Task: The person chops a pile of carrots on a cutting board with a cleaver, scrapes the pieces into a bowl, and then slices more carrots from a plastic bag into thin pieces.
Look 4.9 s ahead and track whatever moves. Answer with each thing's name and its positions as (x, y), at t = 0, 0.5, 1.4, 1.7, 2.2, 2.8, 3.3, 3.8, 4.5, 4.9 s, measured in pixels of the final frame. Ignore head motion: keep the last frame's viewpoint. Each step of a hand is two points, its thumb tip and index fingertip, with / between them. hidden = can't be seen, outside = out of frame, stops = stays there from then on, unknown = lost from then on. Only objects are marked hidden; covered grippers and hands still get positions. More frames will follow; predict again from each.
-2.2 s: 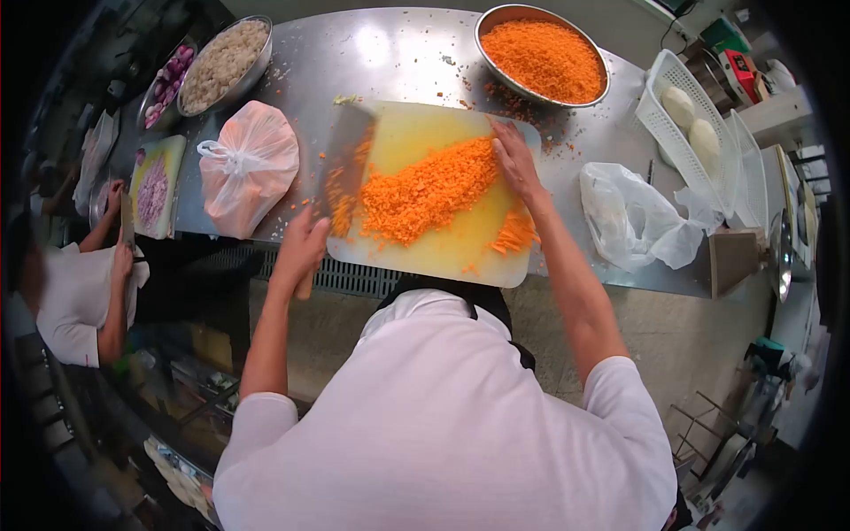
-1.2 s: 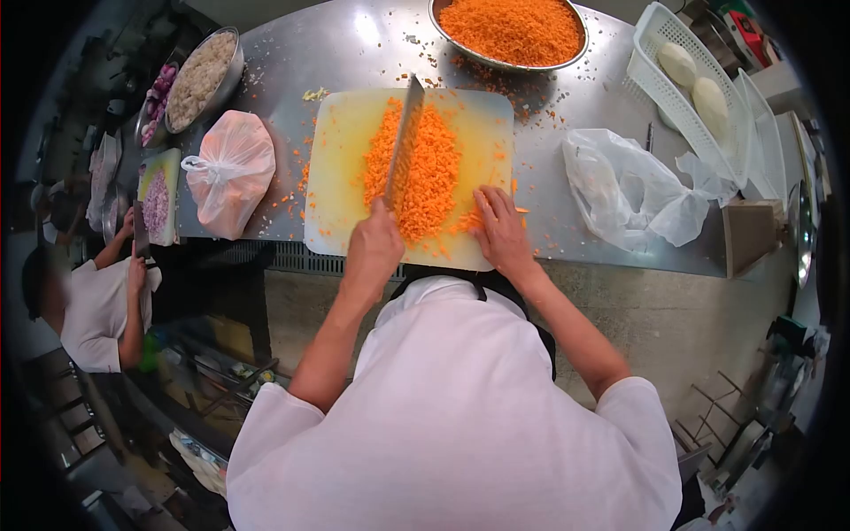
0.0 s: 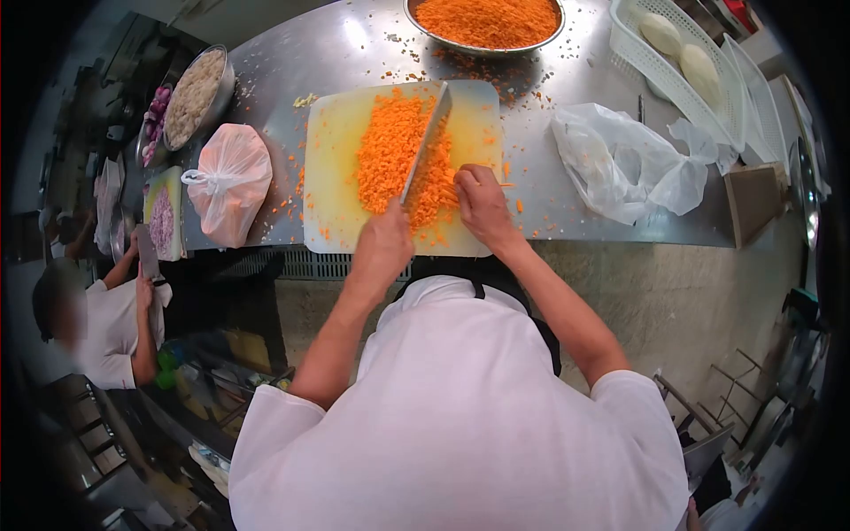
cleaver with wooden handle: (426, 146) (453, 147) (455, 152) (457, 154) (453, 146) (468, 151) (472, 141) (457, 152) (475, 149) (474, 154)
left hand: (404, 212)/(399, 208) (434, 200)/(426, 198) (439, 207)/(433, 204) (444, 214)/(438, 213) (433, 197)/(426, 196) (451, 206)/(443, 204) (451, 195)/(444, 193) (436, 204)/(429, 203) (448, 204)/(440, 202) (452, 209)/(444, 208)
right hand: (460, 189)/(458, 173) (462, 190)/(456, 175) (465, 188)/(460, 173) (467, 187)/(465, 177) (473, 189)/(471, 182) (476, 191)/(473, 182) (476, 193)/(474, 185) (472, 205)/(470, 187) (477, 199)/(472, 195) (478, 199)/(474, 195)

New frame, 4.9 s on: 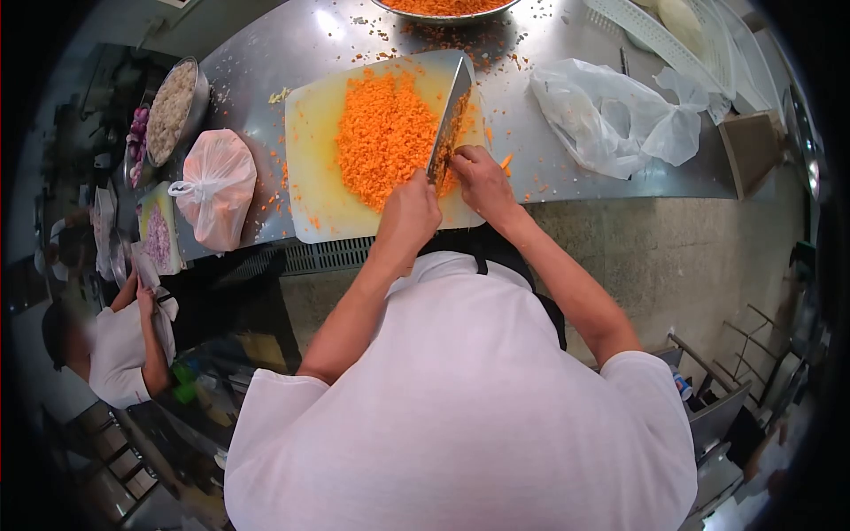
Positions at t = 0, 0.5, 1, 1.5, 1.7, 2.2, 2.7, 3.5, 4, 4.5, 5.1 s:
cleaver with wooden handle: (450, 122) (449, 115) (453, 119) (464, 122) (464, 122) (463, 119) (465, 121) (474, 128) (457, 129) (455, 130) (474, 133)
bunch of carrot sticks: (452, 169) (452, 172) (456, 169) (459, 168) (459, 168) (461, 174) (462, 175) (468, 176) (469, 180) (462, 171) (472, 169)
left hand: (434, 180)/(427, 181) (431, 173)/(424, 172) (434, 176)/(427, 176) (447, 183)/(440, 184) (443, 185)/(438, 185) (444, 175)/(437, 177) (445, 182)/(437, 183) (456, 185)/(450, 185) (435, 192)/(429, 191) (435, 190)/(429, 189) (450, 189)/(446, 189)
right hand: (462, 168)/(457, 164) (468, 171)/(460, 163) (471, 170)/(468, 169) (470, 170)/(469, 169) (471, 169)/(469, 170) (477, 177)/(472, 172) (473, 176)/(471, 173) (478, 177)/(475, 175) (480, 180)/(479, 178) (478, 174)/(472, 171) (485, 170)/(481, 167)

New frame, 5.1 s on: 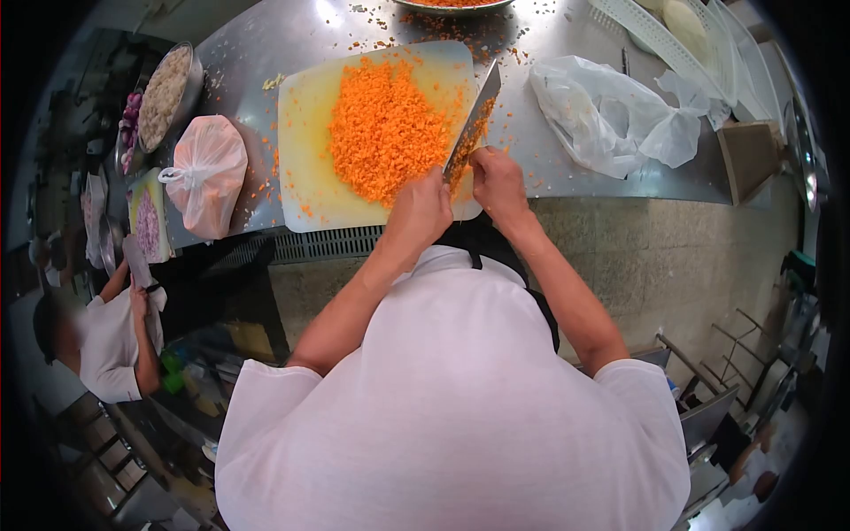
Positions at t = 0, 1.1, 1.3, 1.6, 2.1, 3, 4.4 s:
cleaver with wooden handle: (471, 125) (425, 143) (418, 204) (374, 130) (352, 118) (313, 104) (377, 107)
pile of chopped carrots: (388, 131) (375, 124) (376, 129) (369, 112) (369, 130) stops
left hand: (445, 182)/(440, 181) (394, 198)/(382, 197) (368, 230)/(354, 228) (324, 165)/(311, 169) (318, 162)/(309, 164) (289, 156)/(279, 163) (363, 158)/(357, 175)
right hand: (481, 163)/(477, 160) (531, 162)/(527, 157) (534, 157)/(532, 152) (514, 147)/(509, 142) (499, 145)/(498, 140) (433, 72)/(437, 59) (459, 122)/(452, 103)

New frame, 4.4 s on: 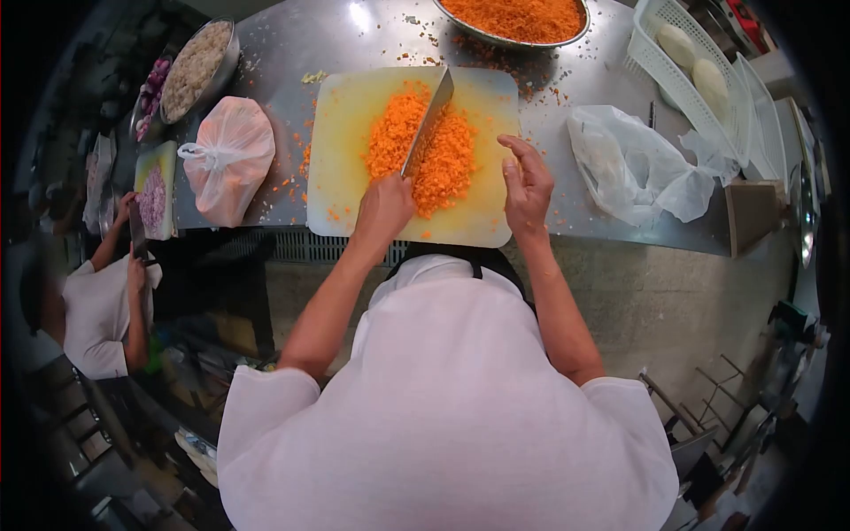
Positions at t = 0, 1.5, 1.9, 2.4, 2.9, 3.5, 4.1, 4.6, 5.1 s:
cleaver with wooden handle: (428, 125) (435, 124) (433, 121) (436, 119) (402, 111) (369, 112) (439, 223) (384, 218) (385, 123)
left hand: (406, 173)/(396, 188) (410, 174)/(399, 187) (407, 169)/(395, 184) (413, 169)/(401, 183) (384, 171)/(376, 187) (353, 168)/(347, 181) (383, 247)/(379, 239) (328, 216)/(319, 210) (330, 145)/(319, 144)
right hand: (509, 156)/(505, 137) (507, 161)/(505, 140) (508, 161)/(507, 141) (507, 160)/(508, 140) (516, 160)/(516, 142) (514, 159)/(513, 139) (560, 153)/(562, 133) (575, 171)/(577, 151) (505, 135)/(503, 118)

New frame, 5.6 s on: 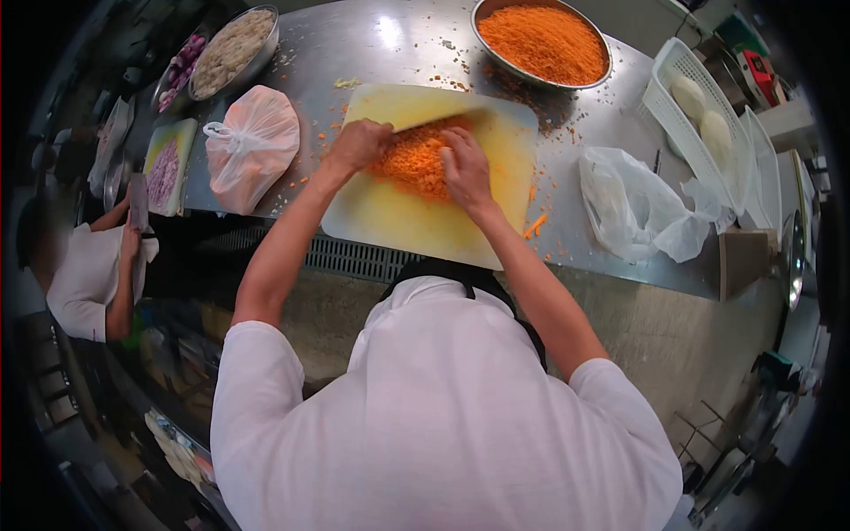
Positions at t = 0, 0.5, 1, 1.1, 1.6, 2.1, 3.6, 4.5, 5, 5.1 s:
cleaver with wooden handle: (432, 126) (350, 133) (439, 141) (446, 129) (436, 134) (398, 124) (338, 166) (406, 123) (485, 11) (451, 16)
pile of chopped carrots: (420, 161) (421, 167) (439, 170) (439, 170) (439, 170) (439, 170) (439, 170) (423, 123) (473, 155) (473, 155)
left hand: (390, 133)/(381, 132) (343, 184)/(333, 195) (420, 183)/(410, 197) (425, 175)/(414, 188) (409, 185)/(397, 194) (373, 178)/(366, 190) (328, 199)/(328, 211) (410, 163)/(413, 174) (484, 33)/(483, 47) (443, 59)/(438, 75)
right hand: (444, 145)/(446, 131) (457, 135)/(462, 119) (491, 139)/(484, 122) (501, 144)/(495, 128) (525, 166)/(523, 149) (502, 169)/(499, 152) (467, 156)/(466, 139) (473, 84)/(455, 74) (582, 5)/outside (583, 56)/(578, 42)

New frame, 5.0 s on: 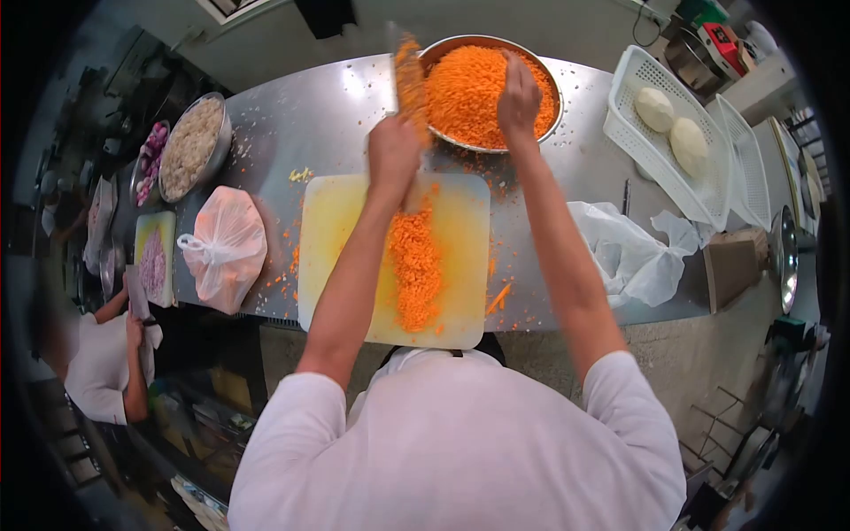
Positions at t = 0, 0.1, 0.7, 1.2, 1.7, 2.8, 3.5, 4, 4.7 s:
cleaver with wooden handle: (408, 93) (371, 111) (412, 221) (312, 227) (307, 270) (453, 75) (381, 211) (320, 225) (296, 272)
pile of chopped carrots: (416, 263) (416, 263) (394, 282) (389, 297) (395, 298) (478, 89) hidden hidden hidden
left hand: (410, 121)/(412, 135) (371, 165)/(369, 182) (363, 249)/(361, 250) (302, 270)/(300, 277) (304, 312)/(306, 318) (457, 112)/(451, 117) (352, 250)/(350, 250) (296, 270)/(302, 266) (296, 310)/(297, 314)
right hand: (513, 56)/(504, 47) (518, 127)/(512, 107) (404, 290)/(411, 254) (407, 259)/(418, 232) (415, 302)/(447, 275) (520, 59)/(515, 52) (393, 307)/(401, 275) (392, 301)/(426, 272) (386, 311)/(400, 277)

